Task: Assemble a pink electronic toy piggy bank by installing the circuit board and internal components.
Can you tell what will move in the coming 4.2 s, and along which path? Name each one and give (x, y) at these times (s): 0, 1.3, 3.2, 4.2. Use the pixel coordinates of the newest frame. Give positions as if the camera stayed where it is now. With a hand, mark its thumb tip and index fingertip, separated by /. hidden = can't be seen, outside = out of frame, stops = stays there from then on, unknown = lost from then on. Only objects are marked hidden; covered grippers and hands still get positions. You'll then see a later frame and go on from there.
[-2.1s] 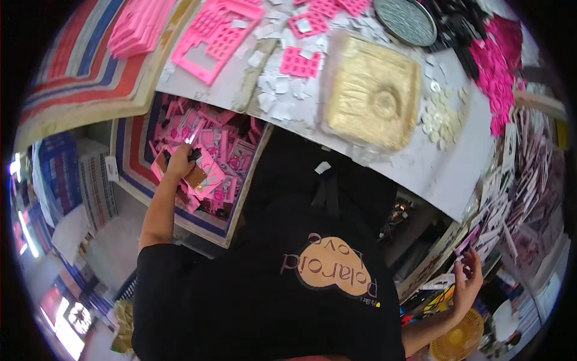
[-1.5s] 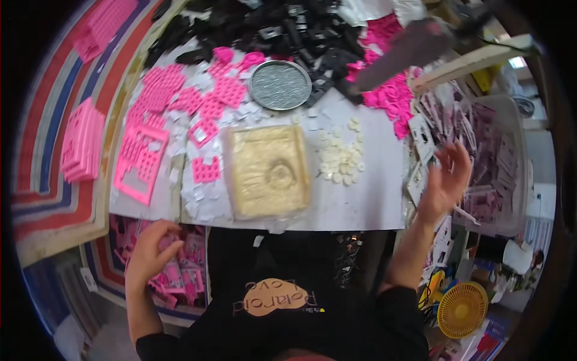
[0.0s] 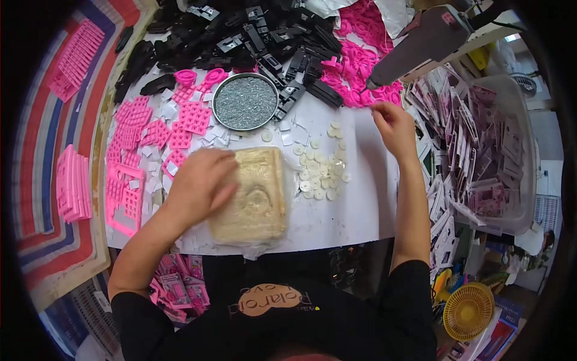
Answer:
stack of green wired circuit boards: hidden hidden (342, 265) (330, 257)
left hand: (233, 184)/(233, 163) (199, 197)/(214, 184) (189, 186)/(194, 138) (209, 252)/(218, 228)
right hand: (376, 113)/(375, 107) (259, 179)/(269, 177) (327, 299)/(327, 297) (334, 272)/(333, 270)

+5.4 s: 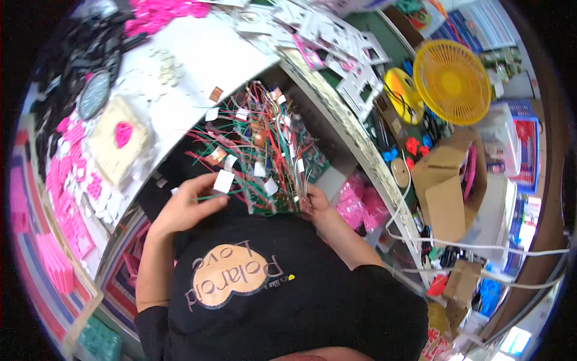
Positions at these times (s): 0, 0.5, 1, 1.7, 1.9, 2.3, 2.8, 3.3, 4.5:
stack of green wired circuit boards: (266, 167) (99, 113) (42, 138) hidden (33, 129) (40, 139) (53, 135) stops
left hand: (225, 203)/(228, 183) (106, 173)/(88, 167) (42, 173)/(35, 171) unknown
right hand: (300, 183)/(283, 175) (104, 143)/(102, 124) (48, 154)/(49, 142) (37, 125)/(37, 120) (37, 134)/(38, 128) (50, 98)/(57, 84) (61, 112)/(64, 94) unknown

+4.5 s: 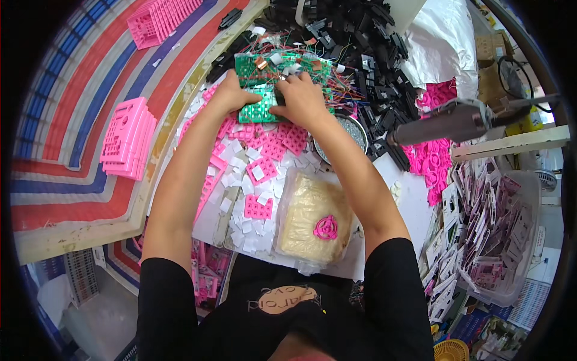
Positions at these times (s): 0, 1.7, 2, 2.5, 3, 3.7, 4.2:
stack of green wired circuit boards: (281, 86) (300, 89) stops
pink plastic front panel: hidden (333, 225) (335, 211) (339, 211) (327, 213) (327, 213) (325, 224)
printed Hello Kitty face card: hidden (465, 223) (454, 204) (381, 257) (383, 274) (394, 260) (399, 273)
left hand: (256, 97)/(239, 74) (306, 235)/(293, 182) (308, 214)/(308, 195) (309, 229)/(309, 201) (298, 222)/(278, 184) (296, 234)/(276, 181) (311, 249)/(278, 191)
right hand: (274, 112)/(280, 87) (337, 263)/(334, 209) (441, 210)/(448, 204) (361, 232)/(375, 215) (332, 241)/(355, 206) (322, 263)/(352, 213) (327, 273)/(344, 222)

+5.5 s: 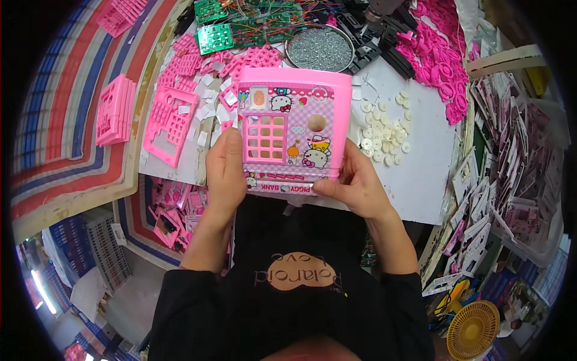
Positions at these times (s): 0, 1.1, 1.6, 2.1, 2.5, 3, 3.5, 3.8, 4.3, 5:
pink plastic front panel: (293, 131) (304, 135) stops
small white plastic gear: hidden hidden hidden (349, 86) (325, 145) (323, 146) stops
gray electric screwdriver: (383, 9) (383, 9) (383, 9) (383, 9) (383, 9) (383, 9) (383, 9) (383, 9) (383, 9) (450, 55)
left hand: (232, 128)/(252, 141) (252, 174)/(274, 151) (291, 192)/(305, 155) (291, 178)/(299, 148) (301, 164)/(299, 153) (290, 149)/(288, 142) (265, 72)/(257, 67) (236, 20)/(227, 19) (305, 43)/(300, 37) (332, 49)/(317, 49)
right hand: (315, 184)/(317, 131) (329, 153)/(330, 118) (344, 115)/(342, 98) (347, 91)/(349, 87) (328, 148)/(330, 141) (326, 143)/(329, 135) (325, 143)/(328, 132) (335, 141)/(341, 131) (457, 74)/(475, 53) (384, 43)/(381, 24)

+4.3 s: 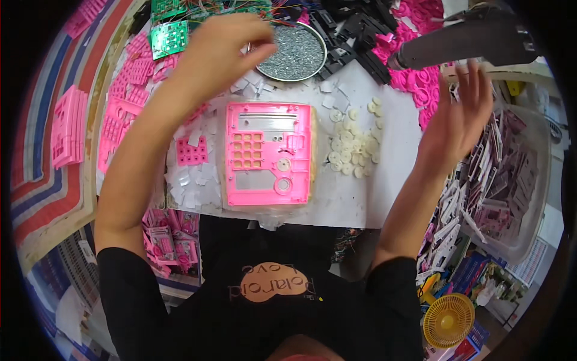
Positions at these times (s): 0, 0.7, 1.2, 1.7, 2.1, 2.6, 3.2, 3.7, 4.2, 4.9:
pink plastic front panel: (268, 153) (268, 153) (268, 153) (268, 153) (265, 153) (256, 155) (256, 155) (256, 155) (256, 155) (263, 152)
gray electric screwdriver: (464, 42) (432, 71) (423, 134) (389, 211) (362, 176) (400, 144) (434, 47) stops
pink keypad button sheet: (191, 151) (191, 151) (191, 151) (191, 151) (191, 151) (191, 151) (190, 178) (247, 179) (239, 153) hidden
left hand: (265, 47)/(260, 38) (296, 51)/(278, 52) (282, 140)/(280, 134) (277, 184)/(277, 173) (273, 185)/(274, 176) (239, 168)/(235, 148) (185, 184)/(174, 183) (213, 201)/(194, 167) (173, 167)/(160, 142) (122, 28)/(116, 35)
right hand: (443, 92)/(465, 69) (368, 58)/(367, 32) (361, 120)/(364, 83) (325, 199)/(339, 163) (280, 167)/(296, 153) (362, 137)/(366, 99) (266, 169)/(274, 138) (254, 188)/(246, 169) (250, 171)/(245, 135) (243, 212)/(233, 157)

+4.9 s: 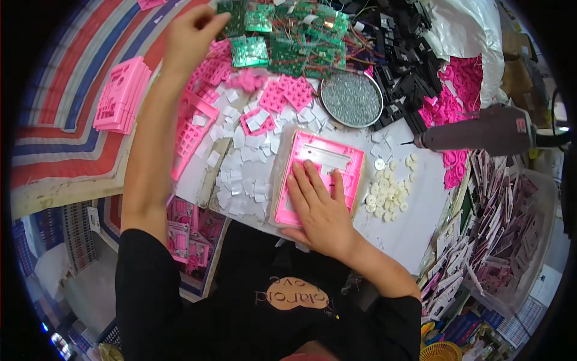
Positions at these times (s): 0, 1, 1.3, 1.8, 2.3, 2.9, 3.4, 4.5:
single brown-backed circuit board with wires: (231, 18) (268, 161) (268, 171) (248, 170) (271, 216) (309, 267) (312, 177) (312, 178)
left hand: (222, 20)/(213, 23) (265, 174)/(275, 158) (266, 185)/(285, 159) (238, 186)/(261, 162) (268, 225)/(275, 218) (293, 268)/(301, 259) (281, 257)/(287, 218) (288, 217)/(298, 191)
right hand: (285, 228)/(292, 177) (346, 160)/(343, 152) (307, 152)/(303, 158) (318, 151)/(291, 159) (375, 278)/(402, 229) (313, 281)/(301, 247) (316, 174)/(314, 159) (334, 200)/(337, 176)

